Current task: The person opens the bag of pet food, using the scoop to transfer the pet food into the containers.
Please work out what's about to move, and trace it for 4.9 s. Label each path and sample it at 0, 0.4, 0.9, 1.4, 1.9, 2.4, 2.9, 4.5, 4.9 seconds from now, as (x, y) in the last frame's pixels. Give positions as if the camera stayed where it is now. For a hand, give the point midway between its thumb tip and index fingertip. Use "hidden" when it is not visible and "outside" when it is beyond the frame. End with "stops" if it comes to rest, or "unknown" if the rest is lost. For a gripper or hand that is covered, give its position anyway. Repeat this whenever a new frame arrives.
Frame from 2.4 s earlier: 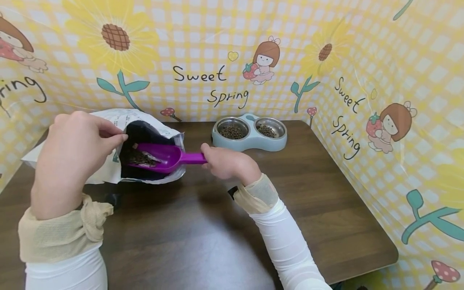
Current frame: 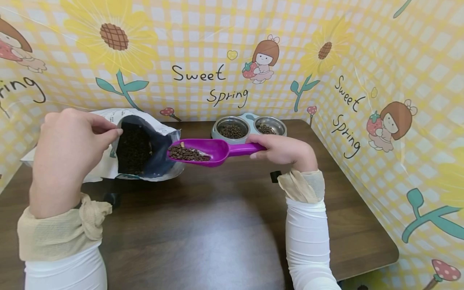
purple plastic scoop: (218, 151) (241, 143) (265, 134) (286, 127) (297, 128) (295, 131) (292, 130) (290, 120) (291, 121)
right hand: (241, 155) (261, 150) (282, 146) (299, 143) (303, 143) (302, 142) (295, 135) (296, 120) (298, 120)

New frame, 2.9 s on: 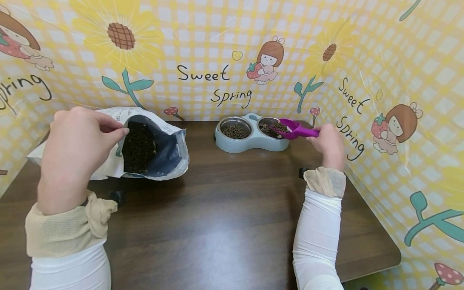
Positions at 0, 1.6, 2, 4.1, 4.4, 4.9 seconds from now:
right hand: (299, 136) (300, 121) (302, 121) unknown

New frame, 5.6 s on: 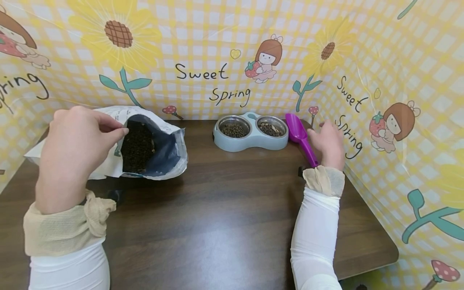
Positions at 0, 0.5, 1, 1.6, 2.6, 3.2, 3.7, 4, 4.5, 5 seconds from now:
teal and white pet food bag: (120, 144) (120, 145) (120, 144) (120, 145) (116, 145) (118, 138) (125, 135) (129, 132) (127, 126) (122, 120)
left hand: (119, 129) (120, 129) (120, 129) (121, 129) (126, 131) (128, 138) (114, 115) (112, 105) (88, 91) (72, 80)
right hand: (304, 128) (246, 122) (192, 147) (176, 159) (168, 144) (168, 126) (169, 117) (170, 111) (150, 116) (142, 111)

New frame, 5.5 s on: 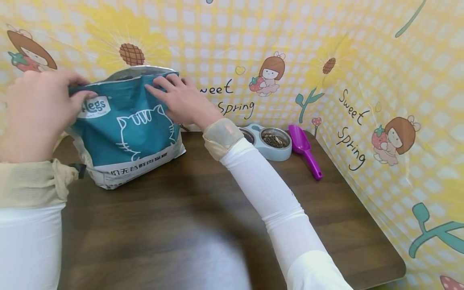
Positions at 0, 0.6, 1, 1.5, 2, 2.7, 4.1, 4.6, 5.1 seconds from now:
left hand: (82, 90) (83, 93) (74, 87) (106, 89) (125, 92) (125, 90) (136, 86) (139, 86) (126, 93)
right hand: (149, 98) (149, 85) (158, 91) (160, 93) (162, 94) (142, 92) (150, 95) (159, 96) (157, 96)

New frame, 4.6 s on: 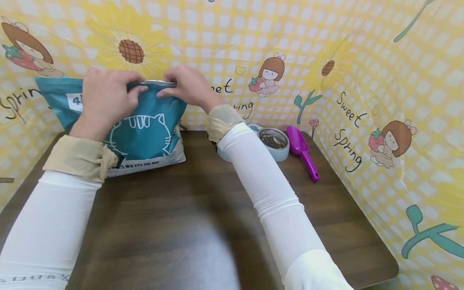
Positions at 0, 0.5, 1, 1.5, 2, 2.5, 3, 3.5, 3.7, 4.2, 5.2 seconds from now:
teal and white pet food bag: (126, 127) (126, 127) (127, 129) (127, 129) (127, 128) (130, 119) (131, 115) (132, 115) (132, 114) stops
left hand: (138, 83) (125, 90) (111, 90) (97, 85) (80, 81) (79, 70) (84, 68) (78, 68) (74, 67) (75, 60) (77, 61)
right hand: (158, 94) (157, 94) (154, 96) (155, 96) (157, 95) (158, 89) (132, 85) (148, 84) (152, 84) (158, 81) (162, 84)

